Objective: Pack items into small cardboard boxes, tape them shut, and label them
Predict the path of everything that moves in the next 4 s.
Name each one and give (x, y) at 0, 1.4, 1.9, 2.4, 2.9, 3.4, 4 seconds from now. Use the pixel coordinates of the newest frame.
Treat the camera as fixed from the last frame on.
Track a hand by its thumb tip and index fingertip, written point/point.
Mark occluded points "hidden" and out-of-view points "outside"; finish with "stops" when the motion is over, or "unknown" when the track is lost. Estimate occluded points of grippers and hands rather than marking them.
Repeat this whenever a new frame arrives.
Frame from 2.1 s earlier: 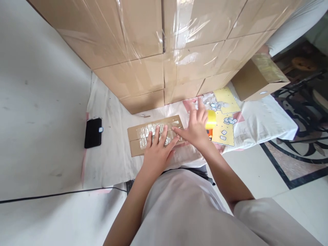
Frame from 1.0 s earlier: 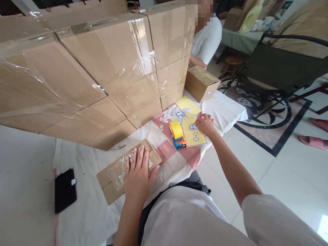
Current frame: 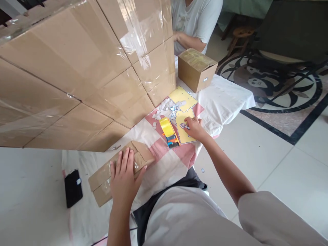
bunch of blue-edged labels: (185, 126) (194, 132) (193, 129) (186, 124) stops
single small white label: hidden (190, 134) (181, 136) (175, 140) (153, 150) (155, 143) (142, 160)
left hand: (143, 165)/(131, 150) (190, 136)/(188, 130) (183, 136)/(183, 133) (175, 138)/(174, 140) (153, 152)/(152, 153) (141, 158)/(133, 149) (133, 168)/(120, 152)
right hand: (185, 128)/(184, 124) (193, 128)/(195, 128) (192, 129)/(195, 128) (185, 125)/(185, 121) (153, 156)/(152, 154) (155, 145)/(152, 146) (145, 157)/(142, 158)

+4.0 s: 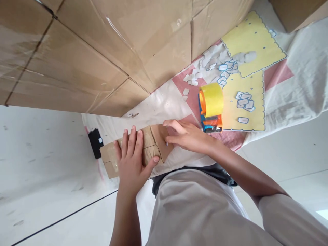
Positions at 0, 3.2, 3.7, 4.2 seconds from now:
small taped cardboard box: (134, 150) outside stops
small cardboard box with flaps: hidden (30, 78) (29, 107) (36, 119)
left hand: (157, 154)/(141, 130) (62, 98)/(44, 83) (46, 124)/(50, 118) (53, 135)/(52, 135)

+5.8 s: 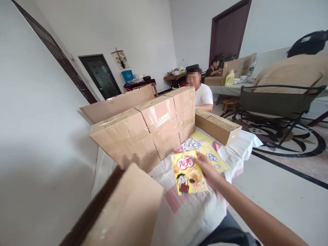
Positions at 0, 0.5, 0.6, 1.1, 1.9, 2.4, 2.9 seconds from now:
small cardboard box with flaps: hidden (176, 208) (174, 203) (165, 201) (165, 187) (174, 193) (174, 191)
yellow snack box: (189, 173) (203, 144) (204, 148) (171, 196) (161, 186) (174, 184) (171, 185)
right hand: (189, 158)/(190, 156) (218, 141)/(218, 134) (217, 147)/(218, 136) (179, 195)/(167, 187) (167, 187)/(157, 188) (167, 193)/(163, 194) (167, 194)/(158, 189)

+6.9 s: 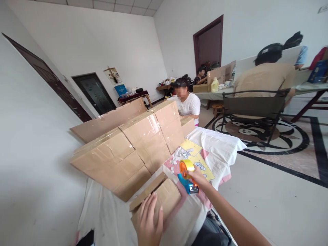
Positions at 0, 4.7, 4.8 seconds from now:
right hand: (185, 171)/(185, 169) (179, 167)/(181, 173) (174, 171)/(176, 177)

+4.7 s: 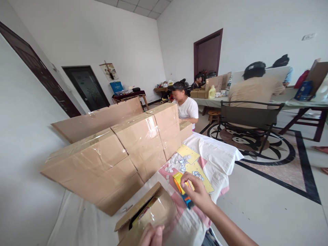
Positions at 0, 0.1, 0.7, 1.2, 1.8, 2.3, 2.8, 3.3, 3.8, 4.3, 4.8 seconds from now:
strip of clear tape: (167, 205) (164, 205) (152, 216) (154, 235) (150, 207) (139, 212) (133, 216) (132, 219) (134, 219) (135, 224) (135, 224)
right hand: (181, 182)/(183, 188) (175, 186)/(177, 193) (150, 209)/(152, 201) (156, 228)/(151, 220) (154, 206)/(154, 193) (138, 204)/(136, 197) (137, 209)/(136, 199) (137, 209)/(132, 198) (137, 212)/(131, 201) (133, 220)/(131, 206) (129, 219)/(132, 210)

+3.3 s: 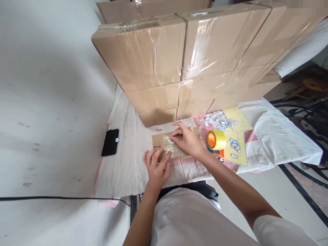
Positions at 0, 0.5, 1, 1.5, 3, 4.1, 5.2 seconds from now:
right hand: (172, 136)/(171, 126) (172, 138)/(169, 127) (167, 141)/(168, 131) (163, 139)/(167, 134) (227, 128)/(224, 128) (236, 138)/(234, 139) (242, 137)/(244, 137)

